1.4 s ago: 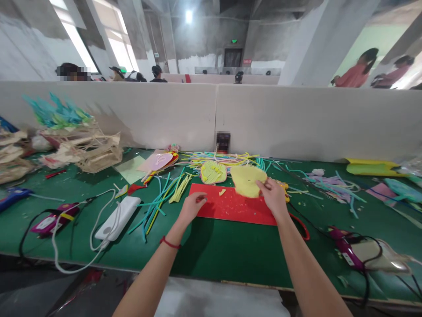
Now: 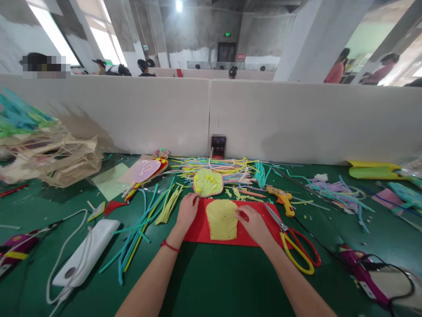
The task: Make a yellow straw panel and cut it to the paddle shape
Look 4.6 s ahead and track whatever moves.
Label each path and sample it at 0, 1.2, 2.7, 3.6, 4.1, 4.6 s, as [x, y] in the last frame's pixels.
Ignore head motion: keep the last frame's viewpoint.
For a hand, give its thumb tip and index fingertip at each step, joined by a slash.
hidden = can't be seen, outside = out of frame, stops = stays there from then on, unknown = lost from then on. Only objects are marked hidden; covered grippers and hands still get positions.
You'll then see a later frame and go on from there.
paddle-shaped piece covered in yellow straws: [208, 182] [209, 181] [216, 171] [236, 163] [235, 166] [201, 167]
left hand: [197, 198]/[202, 196] [199, 188]/[196, 182] [205, 176]/[202, 171] [212, 195]/[210, 192] [233, 186]/[232, 178] [202, 175]/[200, 171]
right hand: [237, 214]/[236, 213] [221, 182]/[220, 183] [234, 179]/[230, 181] [250, 176]/[246, 178] [245, 181]/[242, 183] [209, 192]/[207, 191]

